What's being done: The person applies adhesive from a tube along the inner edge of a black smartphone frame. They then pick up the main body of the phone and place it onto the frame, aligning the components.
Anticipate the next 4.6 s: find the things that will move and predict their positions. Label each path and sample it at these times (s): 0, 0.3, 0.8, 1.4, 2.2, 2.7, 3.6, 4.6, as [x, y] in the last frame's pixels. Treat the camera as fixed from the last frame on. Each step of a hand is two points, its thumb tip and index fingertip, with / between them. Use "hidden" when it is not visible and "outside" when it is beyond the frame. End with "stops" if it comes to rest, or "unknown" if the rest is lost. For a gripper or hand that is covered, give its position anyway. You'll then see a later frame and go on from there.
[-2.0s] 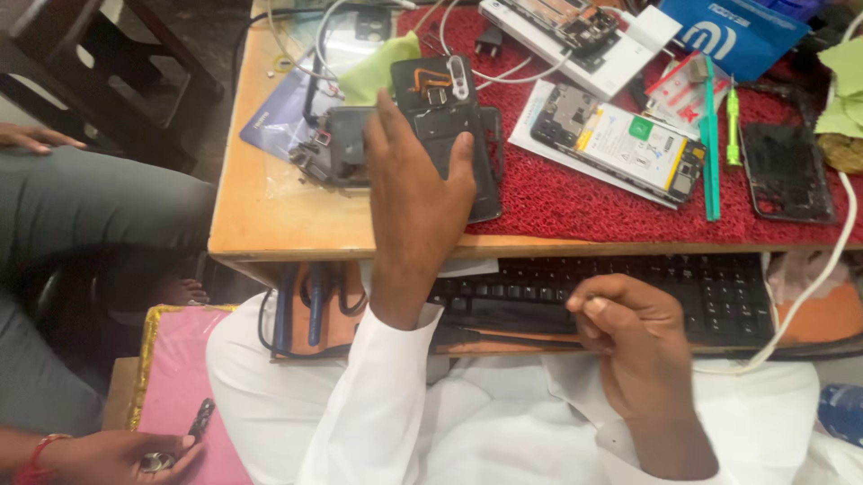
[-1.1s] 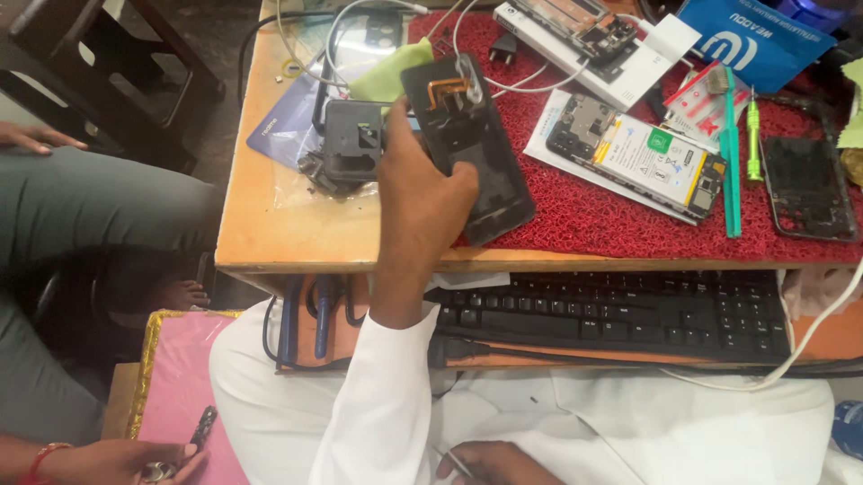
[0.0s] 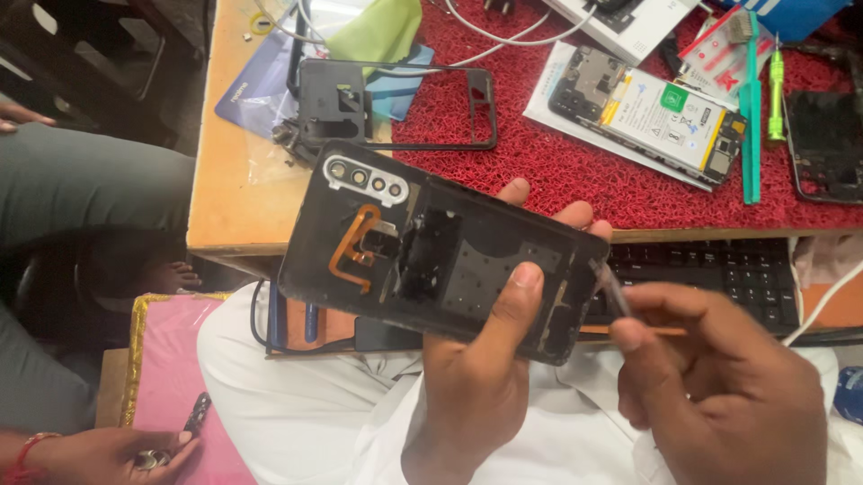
phone back cover with orange flex cable: [442, 253] [453, 268] [463, 279] [479, 294] [523, 277] [500, 262] [525, 272] [541, 288]
metal tweezers: [619, 299] [627, 288] [615, 287] [631, 297] [626, 306] [626, 307] [627, 308] [641, 302]
left hand: [527, 269]/[521, 185] [545, 287]/[531, 208] [551, 296]/[540, 226] [576, 320]/[571, 254] [583, 332]/[582, 267] [557, 316]/[568, 255] [577, 334]/[585, 267] [589, 354]/[590, 290]
right hand: [625, 333]/[625, 299] [629, 311]/[630, 286] [631, 310]/[633, 285] [635, 317]/[638, 301] [623, 325]/[635, 310] [651, 314]/[651, 287] [625, 319]/[625, 291] [632, 310]/[644, 289]

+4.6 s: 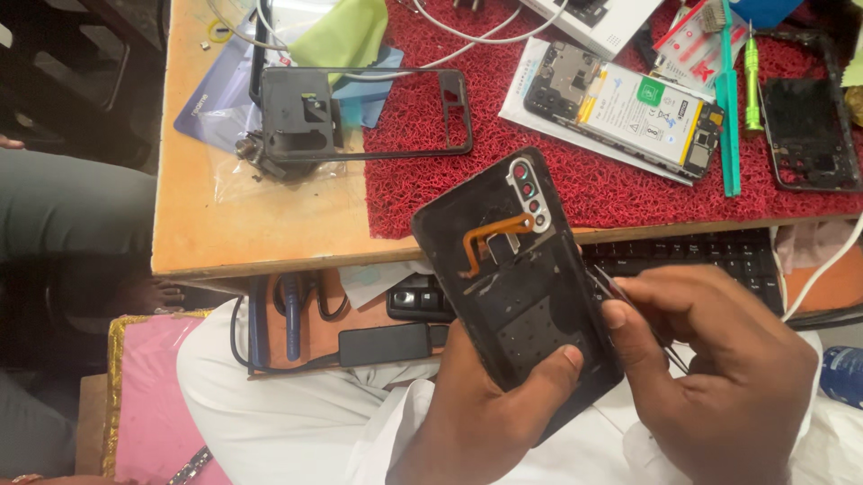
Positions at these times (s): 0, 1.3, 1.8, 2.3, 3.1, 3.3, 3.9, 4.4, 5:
phone back cover with orange flex cable: [522, 290] [522, 269] [470, 257] [440, 271] [441, 287] [381, 295] [545, 264] [719, 243] [637, 170]
metal tweezers: [623, 299] [643, 300] [573, 357] [519, 401] [552, 423] [641, 279] [557, 229] stops
left hand: [573, 356]/[572, 290] [423, 245]/[561, 255] [364, 257]/[502, 211] [338, 289]/[459, 214] [334, 329]/[467, 227] [321, 333]/[412, 210] [542, 255]/[526, 218] [403, 166]/outside [514, 315]/[579, 38]
right hand: [615, 307]/[625, 286] [604, 278]/[621, 299] [600, 345]/[625, 333] [523, 418]/[523, 378] [551, 387]/[559, 369] [596, 275]/[604, 243] [606, 306]/[568, 270] [847, 258]/[651, 226] [585, 337]/[710, 87]

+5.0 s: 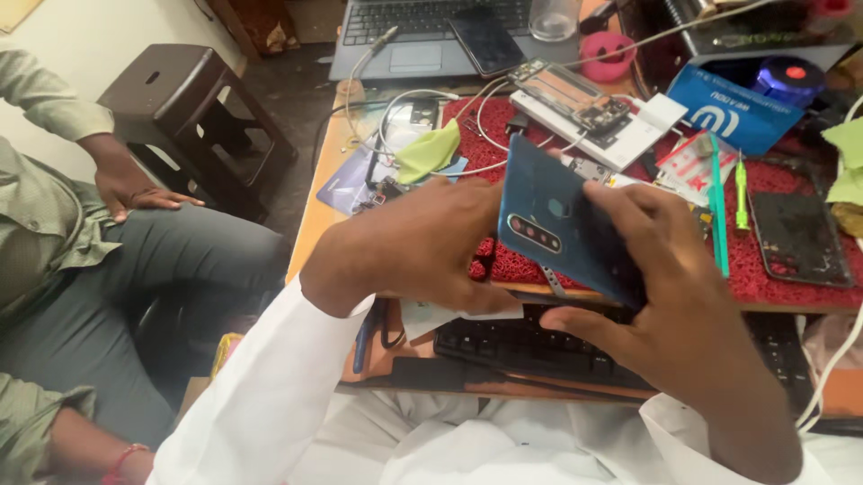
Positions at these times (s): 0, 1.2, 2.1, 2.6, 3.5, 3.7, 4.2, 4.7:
phone back cover with orange flex cable: [573, 226] [624, 263] [606, 302] [595, 308] [588, 320] [574, 316] stops
black smartphone frame: hidden [576, 294] [537, 299] [542, 300] [537, 309] [525, 325] [531, 316] [512, 328]
left hand: [509, 306]/[545, 164] [555, 297]/[531, 167] [576, 357]/[539, 202] [581, 360]/[547, 211] [569, 365]/[559, 253] [550, 356]/[541, 265] [541, 329]/[532, 242] [474, 282]/[482, 235]
right hand: [551, 325]/[603, 189] [664, 344]/[622, 256] [614, 370]/[613, 270] [603, 380]/[603, 274] [585, 382]/[586, 290] [573, 376]/[587, 291] [586, 362]/[580, 303] [602, 310]/[555, 308]

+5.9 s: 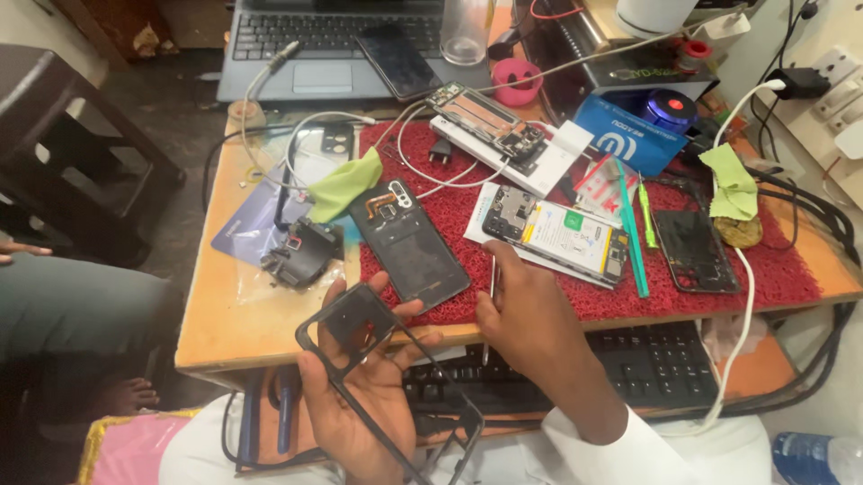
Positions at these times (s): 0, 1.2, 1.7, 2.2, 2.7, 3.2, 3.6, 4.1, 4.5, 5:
black smartphone frame: [391, 384] hidden [543, 394] [533, 438] outside stops
metal tweezers: [491, 296] [459, 194] [459, 194] [459, 194] [459, 194] [459, 194] [459, 194] [459, 194] [459, 194] [542, 234]
white adhesive tube: hidden hidden hidden hidden [511, 335] [505, 341] [516, 352] [507, 402] [415, 365] [407, 353]
right hand: [476, 296]/[490, 247] outside outside [824, 174]/[846, 146] [525, 334]/[519, 298] [544, 326]/[540, 308] [533, 354]/[544, 334] [589, 331]/[588, 314] [480, 193]/[508, 190] [524, 225]/[517, 204]

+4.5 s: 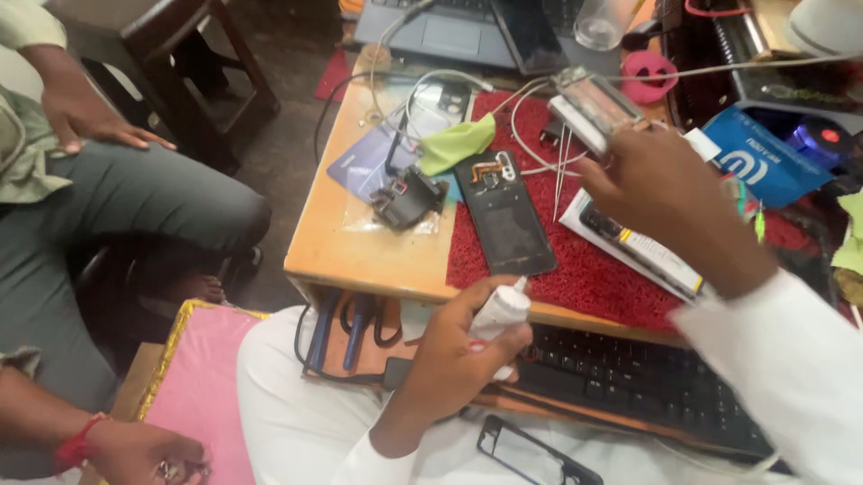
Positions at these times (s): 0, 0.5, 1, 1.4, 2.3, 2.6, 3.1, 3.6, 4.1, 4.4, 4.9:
metal tweezers: [561, 175] [649, 226] [619, 324] [618, 323] [673, 306] [592, 251] [653, 299] [639, 380] [643, 387] stops
white adhesive tube: [496, 318] [498, 304] [542, 331] [550, 342] [540, 343] [517, 341] [516, 344] [547, 361] stops
left hand: [527, 338]/[526, 293] [525, 304]/[511, 266] [562, 342]/[546, 283] [571, 354]/[556, 296] [570, 352]/[561, 306] [551, 365]/[530, 298] [546, 356]/[540, 307] [571, 383]/[568, 331] stops
right hand: [589, 173]/[618, 177] [633, 213]/[628, 191] [610, 331]/[612, 289] [618, 325]/[622, 296] [656, 297]/[660, 279] [591, 262]/[581, 238] [651, 310]/[651, 289] [681, 398]/[687, 371] [679, 405]/[690, 390] [682, 406]/[690, 387] [685, 407]/[689, 383]

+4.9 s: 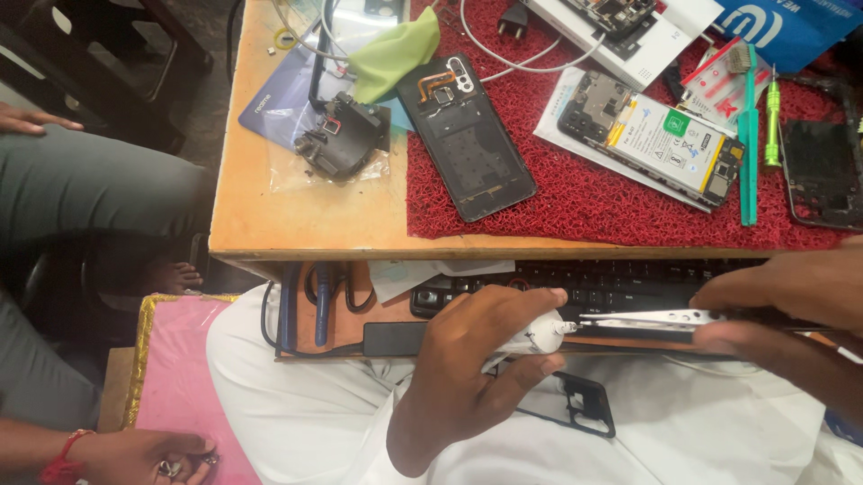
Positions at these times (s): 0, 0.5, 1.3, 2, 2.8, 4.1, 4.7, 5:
metal tweezers: [647, 321] [648, 324] [653, 356] [646, 353] [659, 325] [642, 219] [606, 175] [606, 175]
white adhesive tube: [531, 337] [531, 337] [546, 364] [552, 371] [547, 344] [533, 360] [572, 338] [607, 339]
left hand: [562, 361]/[554, 297] [562, 359]/[554, 294] [574, 393]/[569, 328] [550, 385]/[561, 331] [569, 358]/[583, 310] [514, 361]/[568, 330] [518, 318]/[577, 281] [574, 339]/[629, 309]
right hand: [699, 341]/[703, 308] [701, 345]/[707, 311] [727, 399]/[697, 352] [680, 368]/[682, 358] [667, 342]/[682, 309] [632, 232]/[644, 208] [567, 413]/[591, 317] [602, 378]/[619, 332]

